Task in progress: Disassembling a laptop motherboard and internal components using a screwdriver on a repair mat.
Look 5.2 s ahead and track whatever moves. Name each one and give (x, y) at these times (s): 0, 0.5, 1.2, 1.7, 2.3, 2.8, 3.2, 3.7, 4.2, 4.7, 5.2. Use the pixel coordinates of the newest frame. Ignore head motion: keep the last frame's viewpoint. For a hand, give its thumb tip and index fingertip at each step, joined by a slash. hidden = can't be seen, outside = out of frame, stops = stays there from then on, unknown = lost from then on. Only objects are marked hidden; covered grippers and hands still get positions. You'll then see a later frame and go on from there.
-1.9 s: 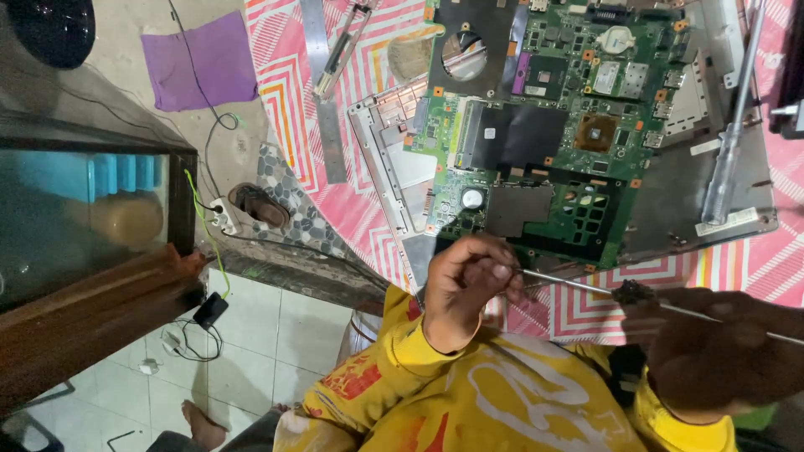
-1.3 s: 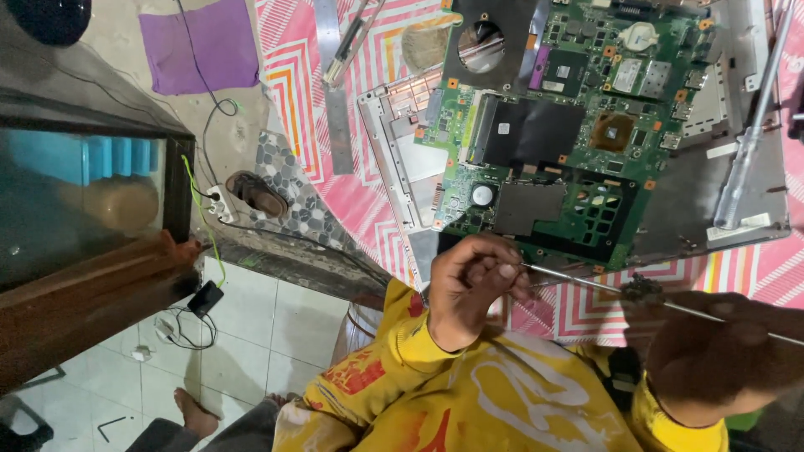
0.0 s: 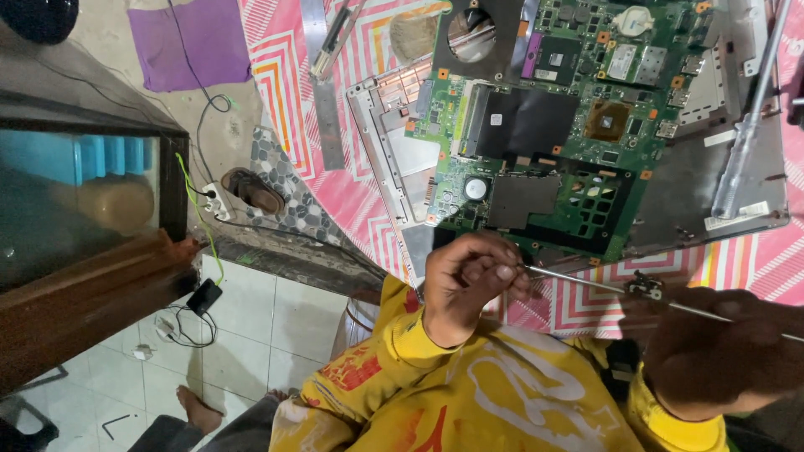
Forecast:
blue-handled screwdriver: (706, 314) (703, 326) (728, 302) (738, 282) (708, 232) (682, 214) (680, 210) (675, 211) (674, 208) stops
left hand: (509, 270)/(509, 260) (506, 264)/(508, 253) (516, 275)/(521, 260) (497, 219)/(487, 185) (504, 202)/(496, 173) (497, 200)/(488, 178) (491, 205)/(491, 176) stops
right hand: (766, 330)/(750, 321) (725, 338)/(682, 328) (783, 310)/(767, 304) outside/(786, 296) outside/(760, 242) (740, 224)/(704, 223) (705, 201)/(690, 206) (676, 206)/(670, 200) (670, 201)/(665, 200) (668, 201)/(666, 197) (665, 200)/(654, 194)

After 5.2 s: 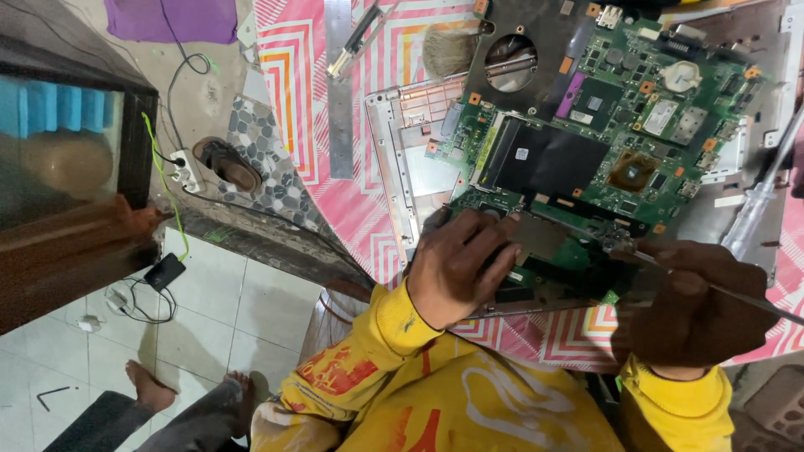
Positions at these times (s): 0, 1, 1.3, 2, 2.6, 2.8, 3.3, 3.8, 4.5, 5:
blue-handled screwdriver: (697, 280) (765, 188) (759, 172) (772, 162) (734, 209) (660, 202) (669, 186) (738, 248) stops
clear-handled thin screwdriver: (770, 178) (770, 178) (770, 178) (770, 178) (770, 178) (770, 178) (770, 178) (770, 178) (770, 178) (790, 181)
grey metal card slot cover: (539, 236) (539, 236) (539, 236) (539, 236) (545, 240) (548, 253) (556, 260) (552, 297) (447, 271) (476, 249)
left hand: (515, 248)/(517, 219) (524, 237)/(535, 215) (522, 226)/(532, 202) (525, 218)/(536, 191) (533, 261)/(534, 214) (535, 271)/(546, 240) (545, 281)/(545, 264) (583, 337)/(597, 302) (469, 303)/(465, 247) (497, 296)/(503, 256)
right hand: (690, 268)/(677, 258) (621, 231)/(595, 234) (602, 221)/(571, 229) (598, 216)/(568, 225) (654, 273)/(650, 281) (631, 265)/(638, 268) (646, 276)/(676, 259) (583, 340)/(603, 328) (661, 334)/(668, 326) (751, 240)/(758, 221)

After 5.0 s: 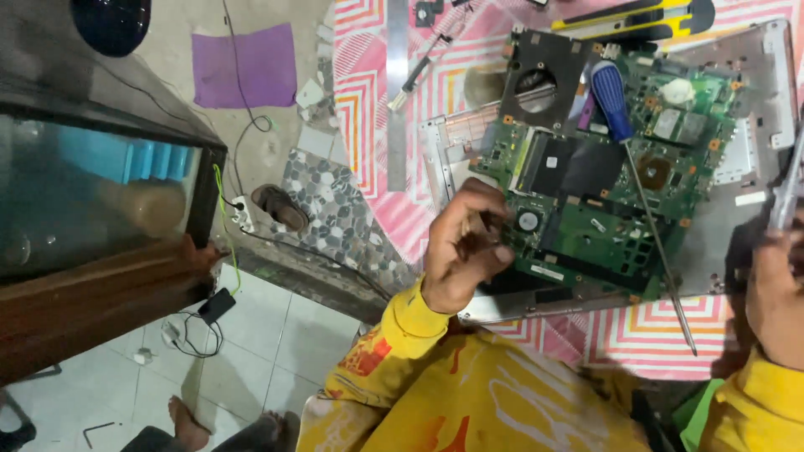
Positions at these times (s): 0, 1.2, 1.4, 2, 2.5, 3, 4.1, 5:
clear-handled thin screwdriver: (788, 188) (668, 259) (659, 237) (658, 209) outside outside outside (701, 263)
grey metal card slot cover: (487, 234) (541, 223) (542, 220) (550, 197) (566, 212) (568, 232) (618, 220) (609, 233)
left hand: (504, 258)/(505, 220) (565, 271)/(576, 239) (573, 272)/(580, 239) (590, 242)/(588, 221) (597, 263)/(593, 229) (598, 270)/(593, 245) (654, 262)/(659, 234) (643, 275)/(665, 226)
right hand: (765, 248)/(769, 230) (684, 282)/(643, 244) (682, 268)/(641, 234) (685, 243)/(654, 201) (666, 256)/(661, 238) (660, 255)/(680, 257) (719, 260)/(732, 265) (724, 280)/(724, 278)

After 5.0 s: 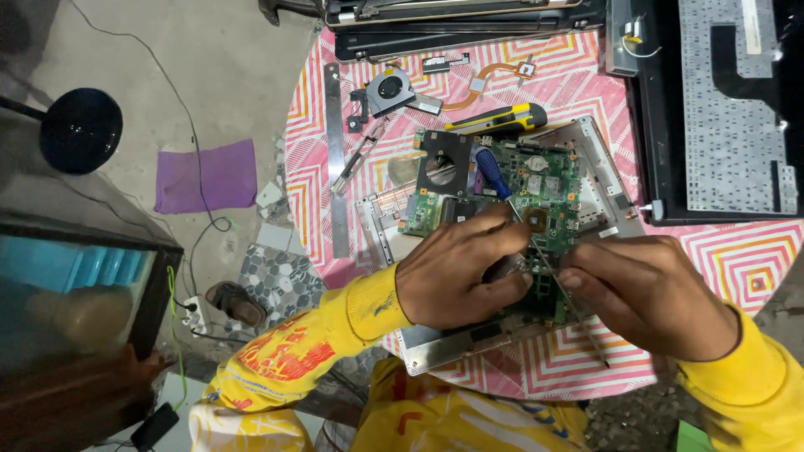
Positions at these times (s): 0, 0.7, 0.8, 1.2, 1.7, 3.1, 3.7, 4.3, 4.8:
clear-handled thin screwdriver: (553, 269) (688, 273) (692, 277) (707, 297) (715, 294) (615, 263) stops
grey metal card slot cover: (505, 269) (518, 261) (521, 263) (531, 264) (539, 269) (534, 271) (533, 268) (506, 257) (449, 254)
left hand: (521, 282)/(525, 245) (523, 279)/(526, 251) (525, 280)/(531, 253) (535, 283)/(535, 256) (546, 291)/(545, 256) (544, 281)/(541, 265) (545, 271)/(536, 276) (521, 267)/(519, 227) (438, 246)/(458, 230)
right hand: (571, 280)/(570, 279) (555, 271)/(543, 256) (551, 273)/(546, 252) (560, 280)/(548, 252) (561, 281)/(554, 258) (561, 276)/(552, 252) (561, 270)/(552, 256) (621, 271)/(608, 246) (602, 265)/(596, 253)

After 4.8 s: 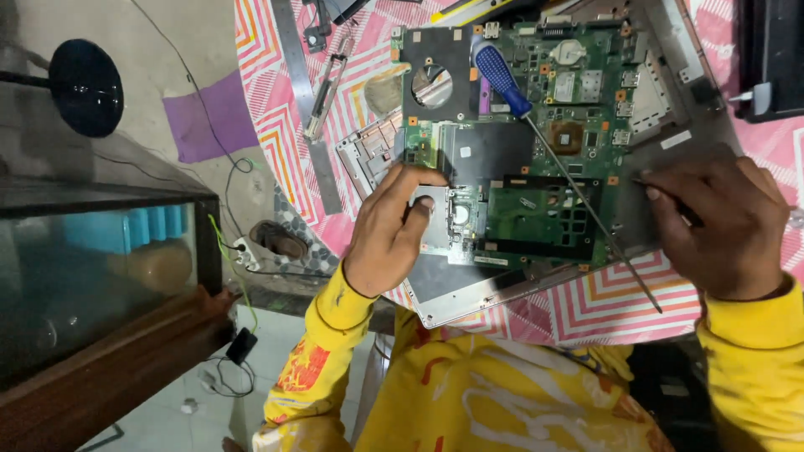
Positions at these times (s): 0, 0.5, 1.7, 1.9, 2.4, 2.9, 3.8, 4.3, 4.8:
grey metal card slot cover: (437, 217) (464, 216) (493, 262) (505, 267) (515, 257) (476, 256) (437, 248) (447, 242) (481, 198)
left hand: (423, 208)/(445, 185) (449, 210)/(463, 189) (470, 266)/(463, 250) (436, 259)/(424, 248) (454, 213)/(454, 197) (467, 277)/(463, 219) (415, 254)/(415, 230) (428, 250)/(431, 226) (468, 214)/(461, 181)
right hand: (658, 192)/(649, 178) (648, 193)/(639, 181) (495, 279)/(505, 240) (502, 286)/(520, 242) (507, 276)/(535, 242) (479, 281)/(503, 248) (506, 200)/(508, 186) (522, 194)/(522, 182) (594, 193)/(596, 184)

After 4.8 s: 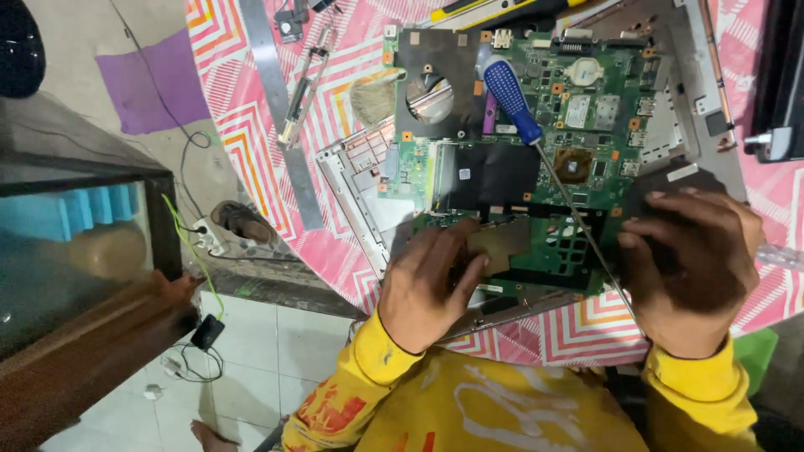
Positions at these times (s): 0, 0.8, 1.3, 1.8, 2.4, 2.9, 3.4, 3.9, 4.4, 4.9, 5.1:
grey metal card slot cover: (498, 245) (500, 245) (501, 254) (515, 262) (436, 245) (336, 190) (354, 194) (341, 211) (321, 214) (322, 216) (329, 216)
left hand: (481, 261)/(476, 225) (487, 273)/(484, 220) (476, 279)/(492, 221) (492, 290)/(496, 233) (448, 281)/(425, 227) (345, 242)/(331, 191) (369, 233)/(337, 189) (362, 259)/(312, 213) (345, 262)/(283, 211) (339, 260)/(290, 210) (335, 249)/(300, 213)
right hand: (623, 241)/(628, 233) (619, 235)/(622, 233) (619, 235)/(628, 233) (610, 237)/(620, 232) (652, 257)/(662, 260) (651, 267)/(662, 268) (632, 260)/(639, 258) (617, 239)/(625, 239) (609, 240)/(610, 241) (606, 233)/(607, 236) (604, 234)/(608, 234)

